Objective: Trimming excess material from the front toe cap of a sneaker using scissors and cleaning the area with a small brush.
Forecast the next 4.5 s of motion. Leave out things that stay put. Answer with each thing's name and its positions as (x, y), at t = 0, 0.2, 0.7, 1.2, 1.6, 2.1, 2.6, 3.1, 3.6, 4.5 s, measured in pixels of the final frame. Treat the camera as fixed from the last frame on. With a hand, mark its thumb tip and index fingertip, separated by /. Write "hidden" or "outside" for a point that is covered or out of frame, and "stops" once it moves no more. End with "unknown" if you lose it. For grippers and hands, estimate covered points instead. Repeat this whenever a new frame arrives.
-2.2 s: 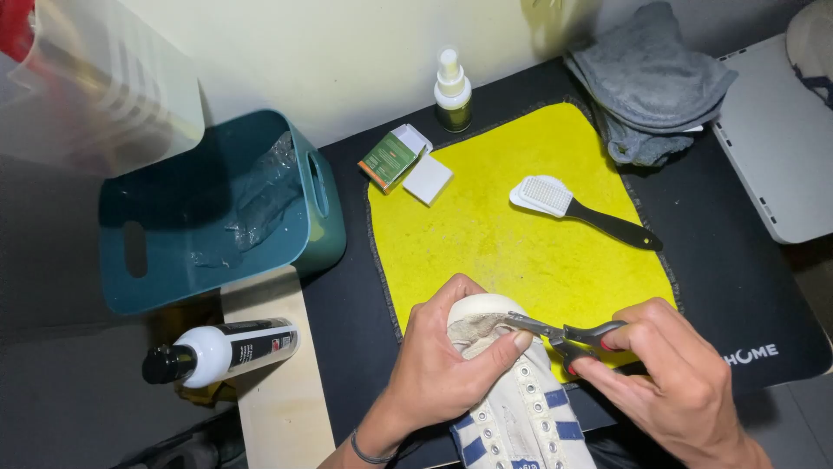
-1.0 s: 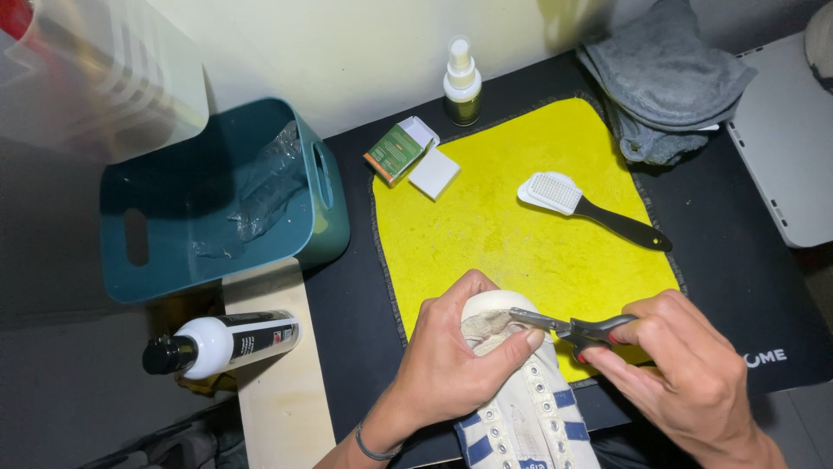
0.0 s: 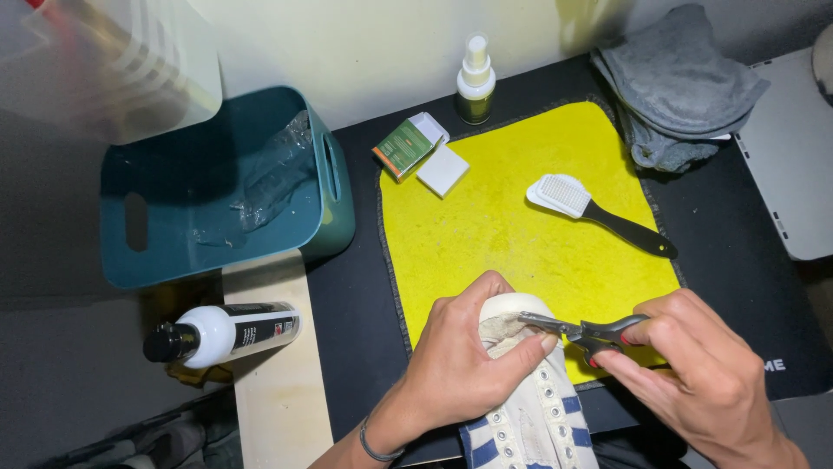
white sneaker with blue stripes: (525, 401) (522, 403) (524, 410) (528, 415) (532, 417) (529, 422) (526, 423) (523, 423) (522, 423) (514, 410)
small scissors with gray and red handles: (581, 335) (584, 336) (593, 334) (599, 332) (604, 334) (607, 335) (608, 335) (611, 336) (611, 338) (623, 323)
left hand: (556, 338)/(524, 321) (556, 340)/(524, 324) (560, 344)/(526, 322) (565, 348)/(535, 326) (572, 347)/(541, 325) (574, 354)/(545, 321) (571, 354)/(542, 325) (570, 356)/(540, 327) (570, 357)/(546, 319) (564, 359)/(529, 325)
right hand: (596, 361)/(631, 343) (600, 360)/(637, 343) (617, 359)/(650, 345) (622, 360)/(654, 345) (628, 356)/(664, 345) (635, 358)/(665, 345) (639, 365)/(669, 343) (642, 367)/(672, 345) (648, 369)/(671, 341) (622, 364)/(666, 345)

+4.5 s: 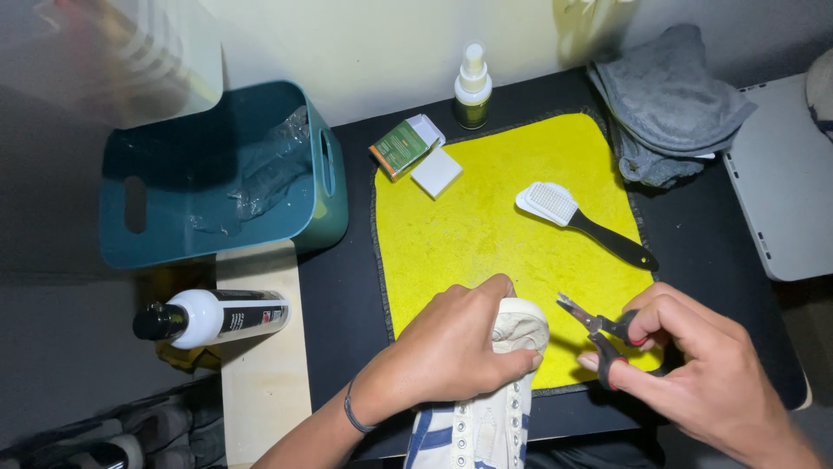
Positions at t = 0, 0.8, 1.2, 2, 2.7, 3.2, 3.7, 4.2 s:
small scissors with gray and red handles: (599, 328) (571, 327) (582, 324) (581, 326) (578, 326) stops
left hand: (537, 358)/(508, 324) (506, 321)/(504, 306) (512, 319)/(503, 303) (525, 325)/(511, 302) stops
right hand: (596, 368)/(638, 351) (560, 363)/(587, 349) (606, 358)/(624, 330) (600, 351)/(629, 333) (597, 352)/(624, 330) (596, 344)/(622, 326) (601, 352)/(628, 327) (604, 342)/(623, 327)

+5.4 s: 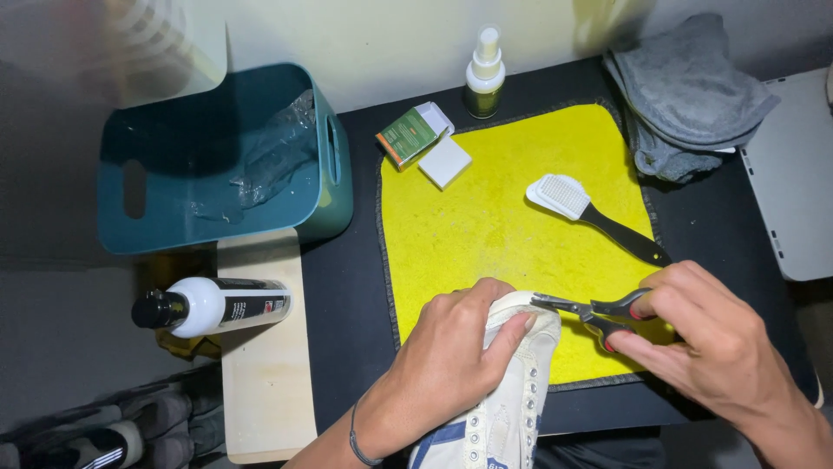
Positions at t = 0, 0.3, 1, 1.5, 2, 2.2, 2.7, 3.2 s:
white sneaker with blue stripes: (501, 397) (502, 397) (499, 396) (484, 387) (478, 389) (472, 390) stops
small scissors with gray and red handles: (590, 313) (584, 318) (593, 302) (592, 290) (580, 294) (578, 284) (562, 259) (572, 286)
left hand: (533, 325)/(519, 294) (534, 324)/(520, 296) (531, 321)/(516, 293) (490, 288)/(505, 298) (482, 281)/(476, 314) (467, 268)/(463, 269) (486, 230)/(487, 233) (422, 271)/(418, 276)
right hand: (609, 339)/(644, 318) (609, 342)/(635, 322) (610, 324)/(645, 310) (600, 330)/(636, 320) (590, 339)/(621, 321) (593, 328)/(626, 307) (588, 300)/(625, 256) (593, 330)/(628, 300)

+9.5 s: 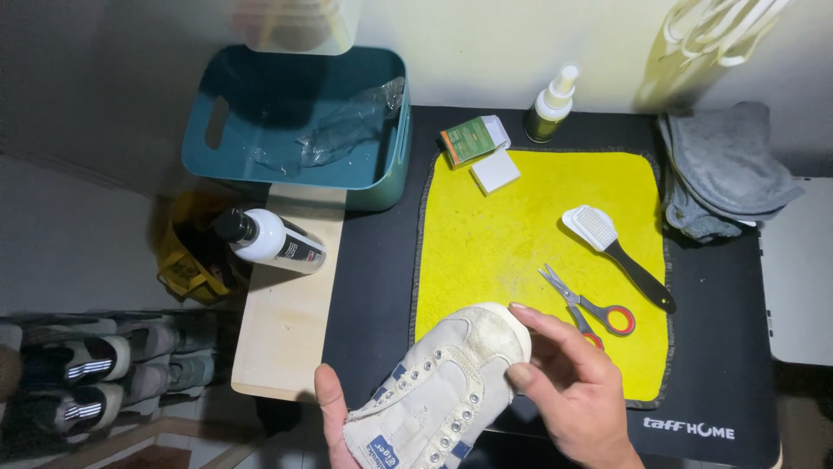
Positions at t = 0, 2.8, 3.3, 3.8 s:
white sneaker with blue stripes: (440, 391) hidden hidden (437, 370)
right hand: (522, 354)/(516, 314) (499, 421)/(483, 341) (498, 412)/(485, 332) (611, 262)/(626, 236)

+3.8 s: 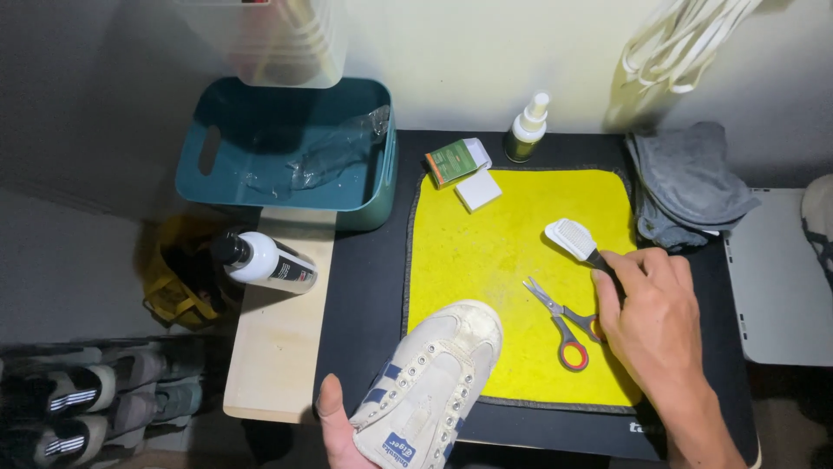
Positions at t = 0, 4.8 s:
white brush with black handle: (599, 261) (560, 326)
right hand: (594, 277)/(607, 252) (569, 327)/(556, 312)

